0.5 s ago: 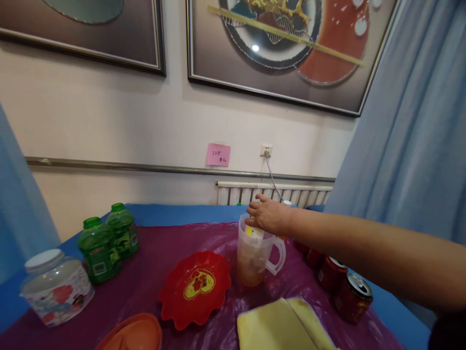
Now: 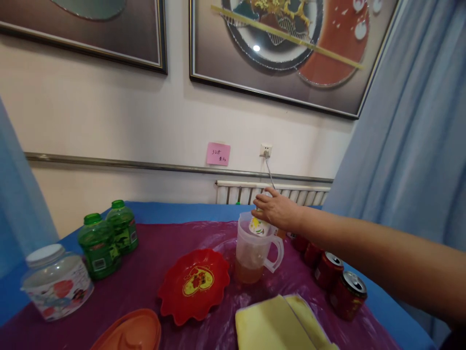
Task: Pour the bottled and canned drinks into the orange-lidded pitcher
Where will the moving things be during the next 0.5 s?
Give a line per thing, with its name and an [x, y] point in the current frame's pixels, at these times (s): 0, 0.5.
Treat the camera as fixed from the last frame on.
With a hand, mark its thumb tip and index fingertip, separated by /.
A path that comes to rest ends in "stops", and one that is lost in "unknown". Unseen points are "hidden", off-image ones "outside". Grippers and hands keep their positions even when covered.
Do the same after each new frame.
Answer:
clear bottle with white and yellow label: [260, 222] [271, 209]
right hand: [262, 215]/[257, 215] [281, 222]/[278, 206]

